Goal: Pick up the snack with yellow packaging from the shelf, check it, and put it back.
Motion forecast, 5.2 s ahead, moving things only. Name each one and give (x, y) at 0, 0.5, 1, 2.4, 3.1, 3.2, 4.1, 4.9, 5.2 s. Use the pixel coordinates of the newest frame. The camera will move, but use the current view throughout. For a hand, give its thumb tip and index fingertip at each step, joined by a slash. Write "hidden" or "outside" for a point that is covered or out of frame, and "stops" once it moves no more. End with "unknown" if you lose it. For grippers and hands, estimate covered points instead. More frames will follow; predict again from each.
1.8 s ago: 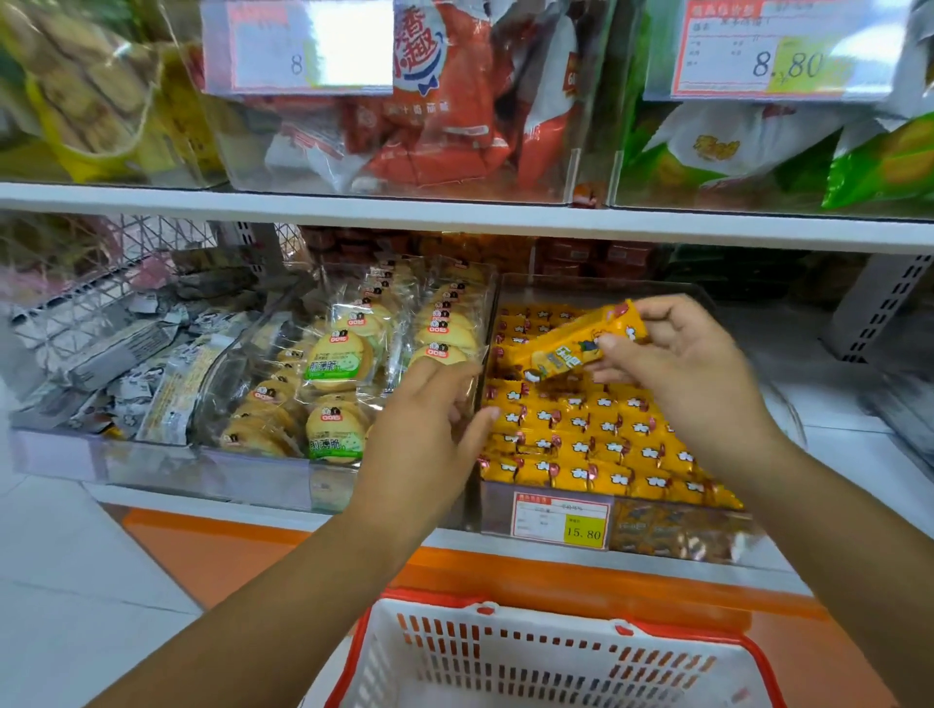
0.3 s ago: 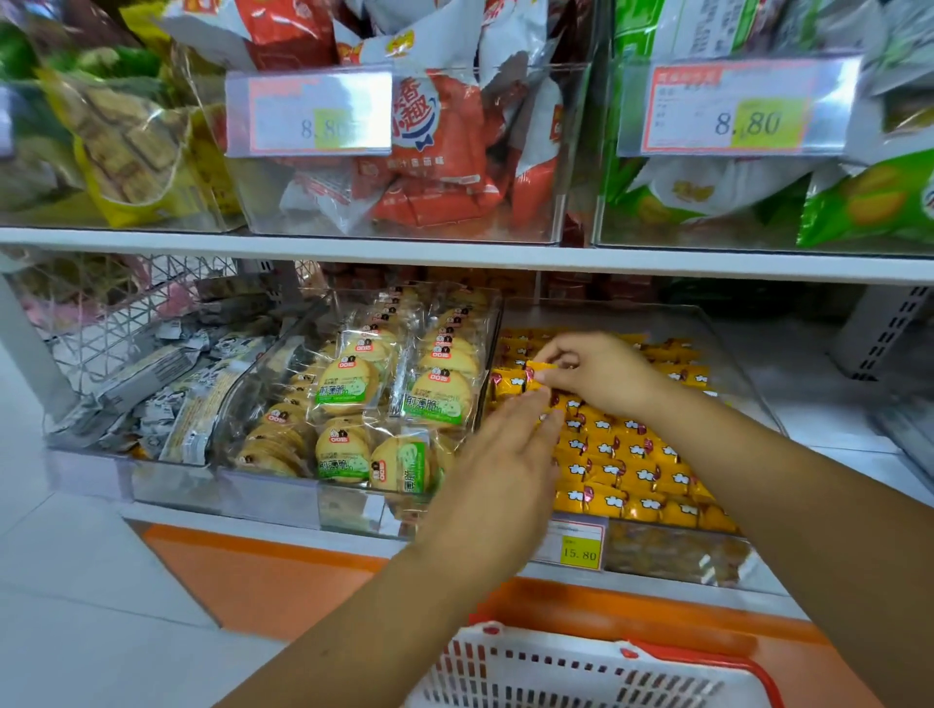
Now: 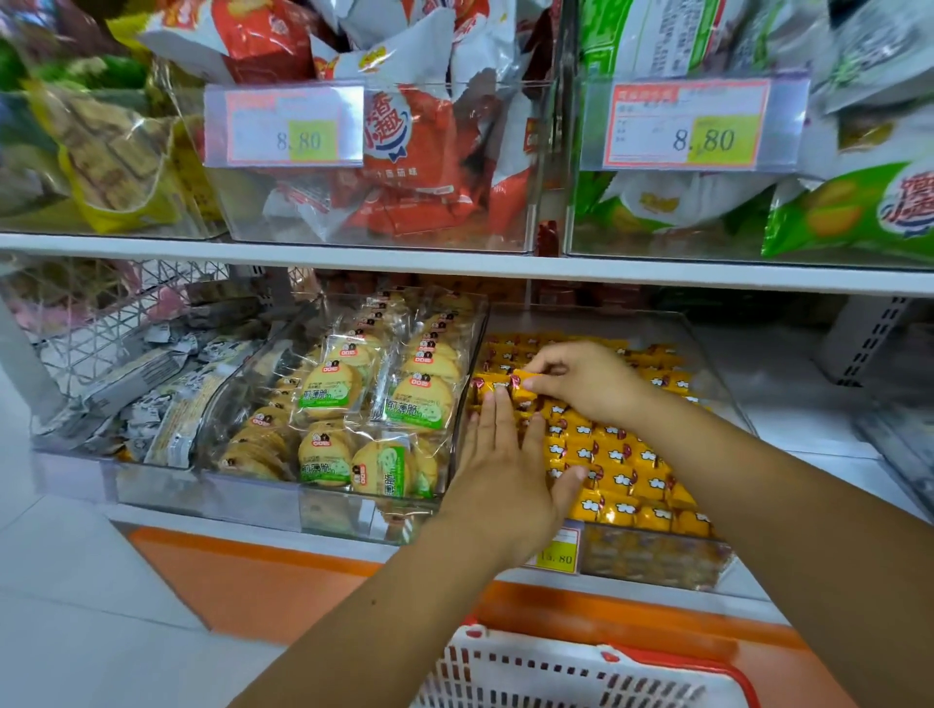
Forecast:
yellow snack pack: (522, 385) (572, 360) (604, 449) (592, 453) (599, 454) (597, 458) (594, 451) (572, 364) (538, 370)
left hand: (578, 461)/(535, 403) (572, 444)/(531, 386) (550, 442)/(541, 424) (536, 457)/(535, 432) (525, 457)/(529, 452) (523, 452)/(523, 465) (535, 451)/(541, 442) (572, 462)/(542, 413) (573, 466)/(545, 412)
right hand: (521, 381)/(517, 381) (618, 340)/(612, 342) (675, 456)/(676, 454) (662, 470)/(648, 442) (675, 465)/(656, 455) (667, 461)/(678, 478) (661, 460)/(646, 441) (591, 356)/(599, 336) (536, 359)/(536, 338)

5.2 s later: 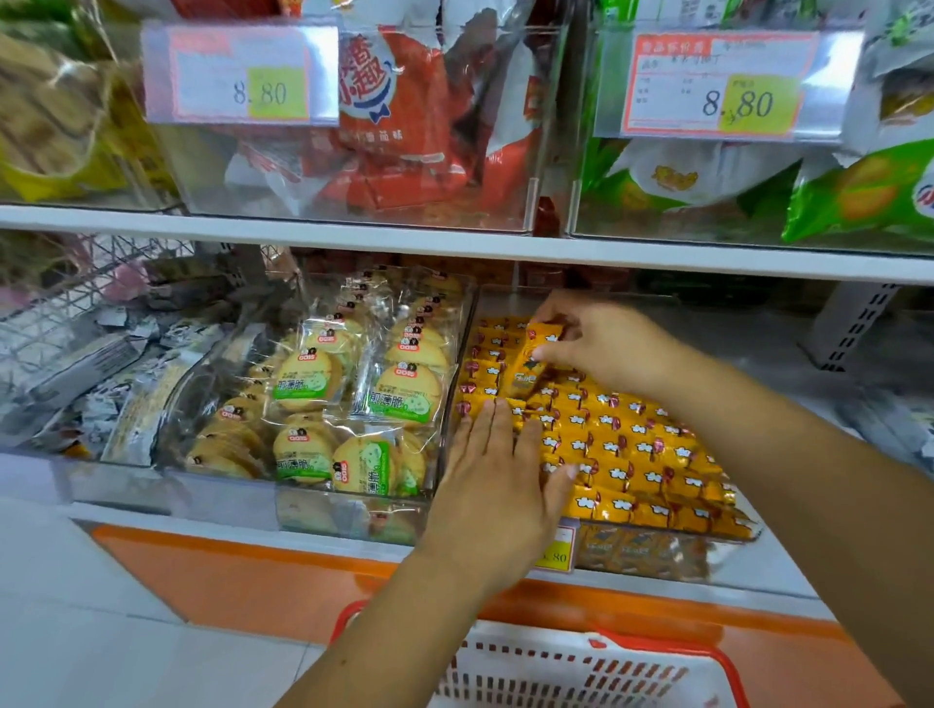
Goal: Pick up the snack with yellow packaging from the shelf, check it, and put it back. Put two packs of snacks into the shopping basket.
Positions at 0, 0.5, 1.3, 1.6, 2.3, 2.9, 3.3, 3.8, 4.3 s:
yellow snack pack: (531, 359) (542, 388) hidden hidden hidden hidden hidden hidden hidden
yellow snack pack: hidden hidden (602, 412) (645, 516) (612, 509) (615, 559) (592, 560) (573, 640) outside
left hand: (570, 463)/(538, 403) (571, 450)/(541, 385) (579, 441)/(532, 361) (578, 482)/(583, 473) (535, 479)/(545, 453) (599, 565)/(601, 523) (573, 575)/(571, 513) (569, 636)/(578, 595) outside
right hand: (529, 347)/(530, 325) (538, 371)/(526, 367) (642, 378)/(642, 382) (699, 475)/(703, 477) (673, 522)/(648, 449) (655, 516)/(634, 498) (624, 551)/(621, 543) (571, 601)/(571, 556) outside

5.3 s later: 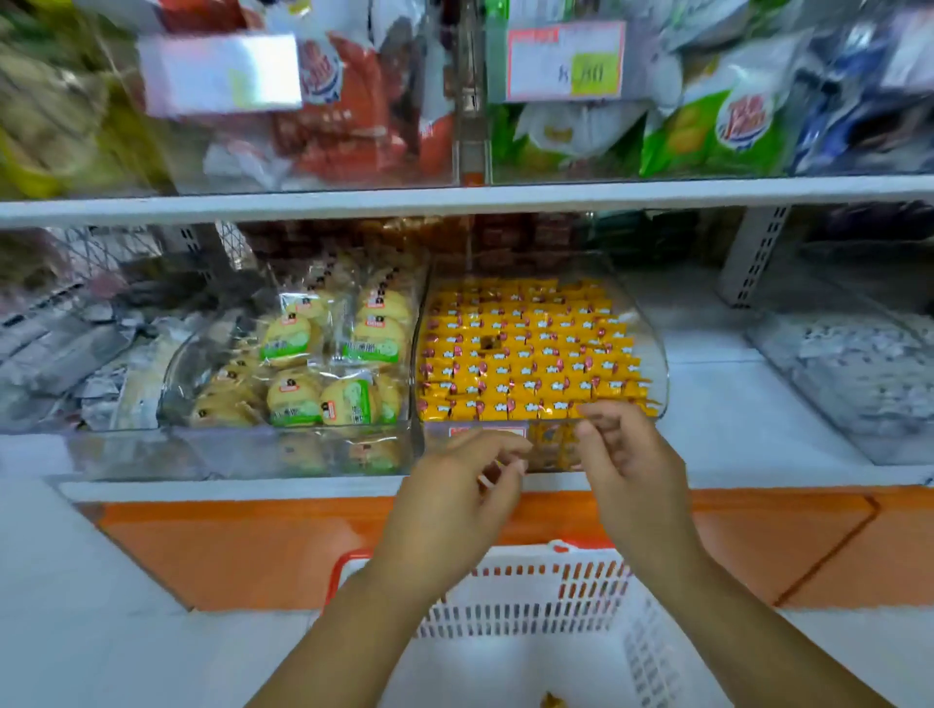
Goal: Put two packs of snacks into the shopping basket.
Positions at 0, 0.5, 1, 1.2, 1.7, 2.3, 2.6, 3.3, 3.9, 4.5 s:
yellow snack pack: hidden (511, 323) (517, 311) (536, 322) (524, 344) (530, 337) (528, 328) (530, 336) (532, 338) (539, 338)
left hand: (515, 462)/(532, 444) (511, 354)/(505, 323) (516, 340)/(496, 300) (518, 344)/(512, 309) (478, 350)/(476, 333) (471, 345)/(487, 338) (470, 326)/(461, 314) (471, 341)/(476, 328) (473, 338)/(469, 349) (492, 350)/(490, 331)
right hand: (577, 424)/(573, 416) (515, 320)/(512, 311) (547, 288)/(544, 294) (591, 307)/(585, 308) (577, 339)/(565, 325) (587, 333)/(587, 335) (585, 326)/(598, 317) (589, 334)/(570, 321) (591, 334)/(592, 348) (585, 345)/(581, 327)

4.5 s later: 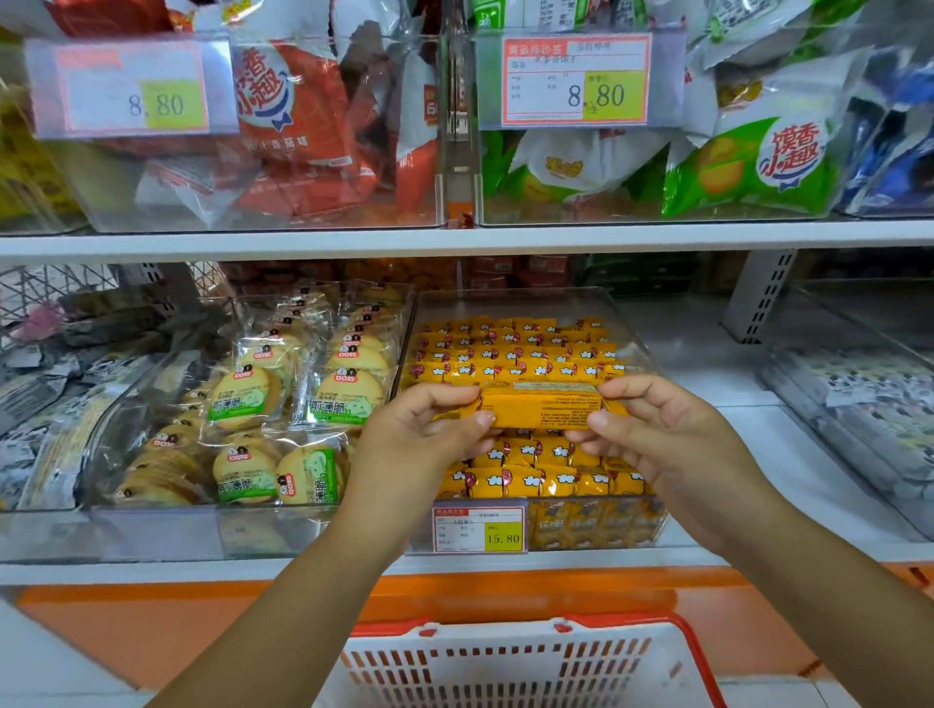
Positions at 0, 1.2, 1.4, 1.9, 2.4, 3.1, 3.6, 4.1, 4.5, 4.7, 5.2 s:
yellow snack pack: (540, 406) (548, 351) (496, 360) hidden hidden hidden hidden hidden hidden hidden hidden
yellow snack pack: hidden hidden hidden hidden (531, 374) (528, 435) (529, 426) (518, 440) (521, 434) (521, 436) (528, 428)
left hand: (484, 420)/(482, 395) (514, 438)/(494, 390) (508, 452)/(495, 394) (506, 444)/(496, 393) (526, 422)/(508, 370) (484, 456)/(467, 417) (462, 456)/(471, 410) (447, 429)/(445, 423) (467, 459)/(464, 426) (458, 448)/(462, 427) (455, 454)/(462, 431)
right hand: (597, 419)/(590, 393) (571, 340)/(580, 330) (497, 346)/(509, 329) (526, 340)/(507, 335) (542, 354)/(538, 361) (589, 439)/(591, 418) (596, 428)/(574, 408) (594, 439)/(605, 431) (586, 455)/(578, 423) (588, 447)/(579, 421) (602, 442)/(580, 410)

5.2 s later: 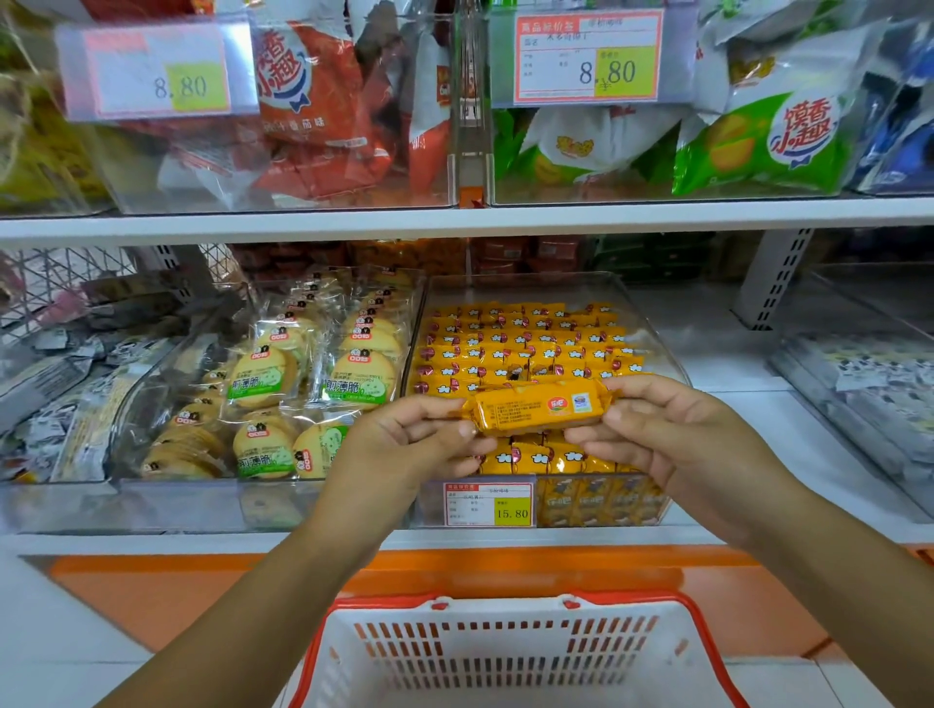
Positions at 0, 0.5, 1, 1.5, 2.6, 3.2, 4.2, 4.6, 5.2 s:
yellow snack pack: (537, 406) (530, 414) (533, 412) (533, 400) (523, 374) hidden hidden hidden hidden
yellow snack pack: hidden hidden hidden hidden hidden (559, 354) (537, 422) (538, 417) (532, 413)
left hand: (466, 430)/(472, 409) (457, 413)/(449, 394) (467, 422)/(472, 401) (472, 416)/(478, 400) (518, 409)/(513, 369) (557, 401)/(551, 362) (485, 440)/(485, 408) (472, 438)/(487, 395) (461, 413)/(447, 399)
right hand: (610, 419)/(588, 389) (593, 413)/(609, 406) (596, 420)/(582, 392) (596, 409)/(584, 376) (523, 363)/(509, 360) (573, 331)/(567, 335) (594, 415)/(583, 394) (605, 427)/(580, 394) (601, 418)/(612, 397)

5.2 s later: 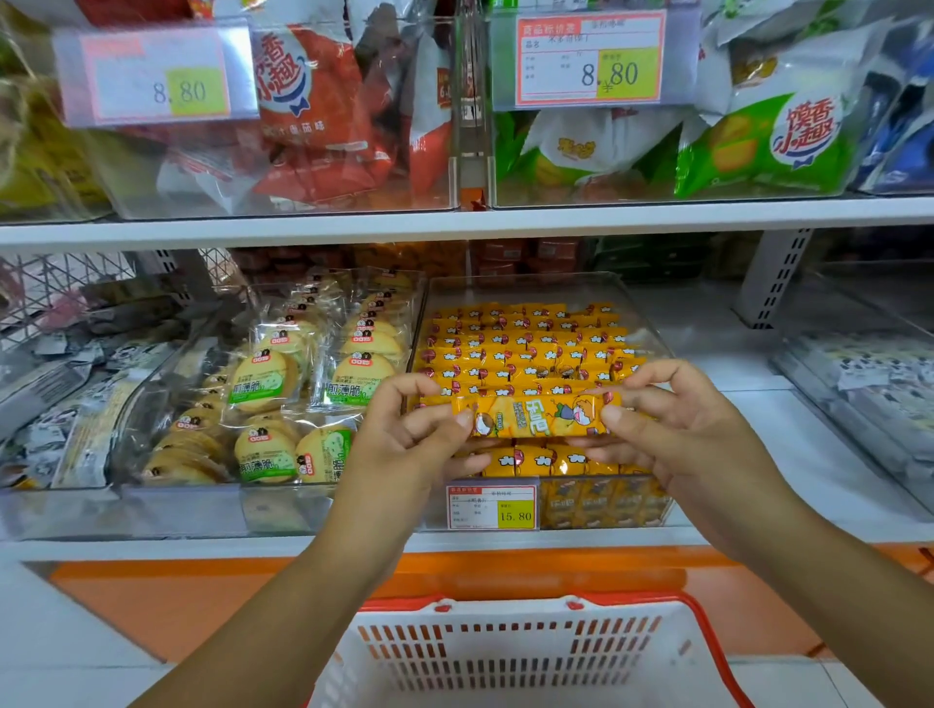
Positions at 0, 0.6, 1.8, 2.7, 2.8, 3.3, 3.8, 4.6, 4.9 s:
yellow snack pack: (536, 416) (533, 415) (529, 422) (541, 410) (547, 416) (620, 321) (552, 373) hidden hidden
yellow snack pack: hidden hidden hidden hidden hidden hidden hidden (595, 351) (587, 381)
left hand: (463, 416)/(450, 403) (457, 423)/(468, 401) (462, 412)/(469, 408) (479, 439)/(483, 411) (481, 431)/(488, 435) (549, 394)/(540, 343) (549, 410)/(539, 361) (575, 384)/(549, 327) (541, 387)/(536, 361)
right hand: (605, 421)/(616, 400) (593, 426)/(585, 411) (596, 422)/(592, 414) (601, 433)/(593, 389) (602, 416)/(604, 410) (638, 321)/(646, 297) (547, 367)/(535, 363) (624, 337)/(621, 338) (660, 375)/(665, 383)

